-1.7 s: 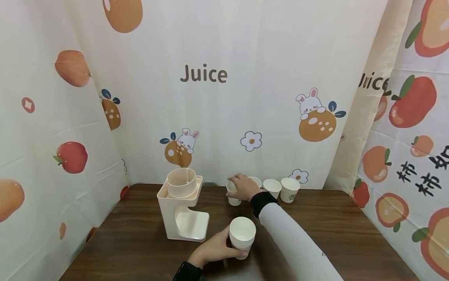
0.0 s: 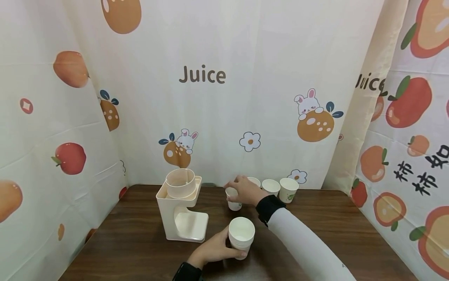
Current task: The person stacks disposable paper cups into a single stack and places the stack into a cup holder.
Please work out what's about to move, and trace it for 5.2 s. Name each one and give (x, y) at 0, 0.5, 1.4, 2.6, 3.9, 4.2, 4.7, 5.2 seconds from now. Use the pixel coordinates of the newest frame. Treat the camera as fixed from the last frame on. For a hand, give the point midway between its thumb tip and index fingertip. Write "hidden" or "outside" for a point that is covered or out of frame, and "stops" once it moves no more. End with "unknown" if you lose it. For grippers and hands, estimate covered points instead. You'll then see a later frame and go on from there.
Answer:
white paper cup: (234, 199) (244, 204) (254, 206) (253, 212) (241, 231) stops
right hand: (225, 195) (236, 201) (247, 201) (244, 208) (231, 232) (232, 236) (232, 238) (234, 230)

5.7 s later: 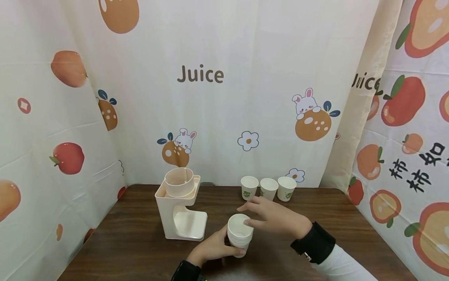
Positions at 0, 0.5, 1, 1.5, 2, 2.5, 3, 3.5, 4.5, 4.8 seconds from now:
right hand: (242, 219) (246, 212) (248, 203) (248, 192) (244, 185) (244, 182) (243, 183) (241, 185) (240, 190) (239, 191)

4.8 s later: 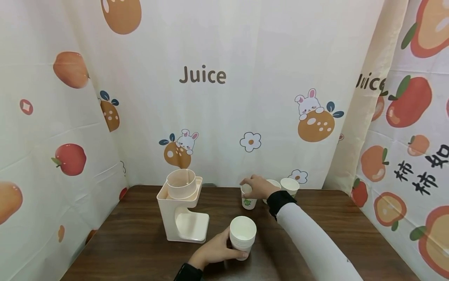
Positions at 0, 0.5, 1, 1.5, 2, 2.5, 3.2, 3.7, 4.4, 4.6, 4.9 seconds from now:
white paper cup with green logo: (248, 197) (252, 203) (256, 208) (261, 208) (264, 205) (263, 207) (251, 217) (245, 225) (242, 232) stops
right hand: (242, 192) (245, 198) (249, 205) (253, 204) (256, 200) (255, 202) (242, 215) (237, 224) (234, 234) stops

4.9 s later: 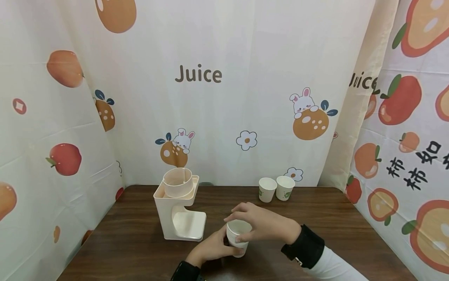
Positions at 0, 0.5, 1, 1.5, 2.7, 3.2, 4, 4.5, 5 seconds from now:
right hand: (231, 233) (231, 230) (242, 222) (253, 216) (265, 190) (263, 185) (260, 183) (259, 186) (257, 191)

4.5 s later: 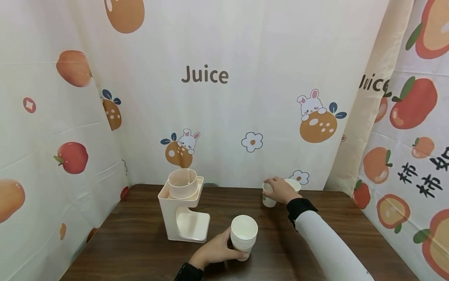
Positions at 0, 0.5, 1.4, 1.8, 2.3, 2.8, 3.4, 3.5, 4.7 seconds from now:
white paper cup with green logo: (269, 195) (268, 199) (269, 204) (269, 206) (267, 206) (266, 203) (257, 207) (255, 209) (243, 226)
right hand: (264, 188) (262, 193) (264, 198) (264, 200) (261, 200) (258, 199) (248, 208) (246, 210) (234, 228)

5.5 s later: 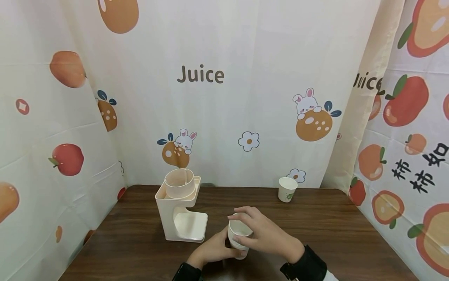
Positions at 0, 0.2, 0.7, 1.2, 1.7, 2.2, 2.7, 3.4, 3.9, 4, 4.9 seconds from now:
right hand: (231, 231) (232, 230) (243, 226) (255, 221) (268, 209) (279, 202) (284, 190) (286, 185) (282, 185) (281, 185) (279, 188)

